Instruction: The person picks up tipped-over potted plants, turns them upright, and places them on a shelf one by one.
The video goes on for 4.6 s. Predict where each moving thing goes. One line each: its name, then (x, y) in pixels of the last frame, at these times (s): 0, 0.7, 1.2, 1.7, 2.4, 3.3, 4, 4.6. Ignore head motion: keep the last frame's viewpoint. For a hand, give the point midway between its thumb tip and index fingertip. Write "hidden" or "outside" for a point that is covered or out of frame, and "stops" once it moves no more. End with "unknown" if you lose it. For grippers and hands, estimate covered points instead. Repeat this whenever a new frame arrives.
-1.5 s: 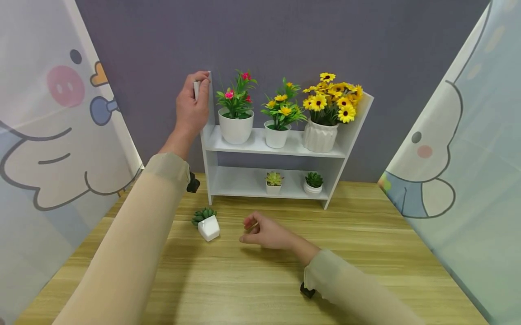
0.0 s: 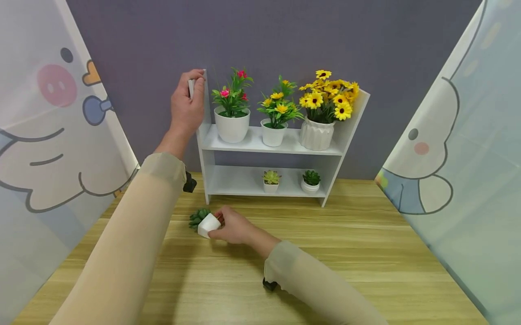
dark green succulent in a square white pot: (206, 223) (207, 223) (209, 223) (213, 223) (219, 223) (222, 223) (229, 193) (234, 185)
right hand: (206, 230) (204, 228) (209, 229) (215, 231) (221, 231) (221, 231) (228, 200) (232, 191)

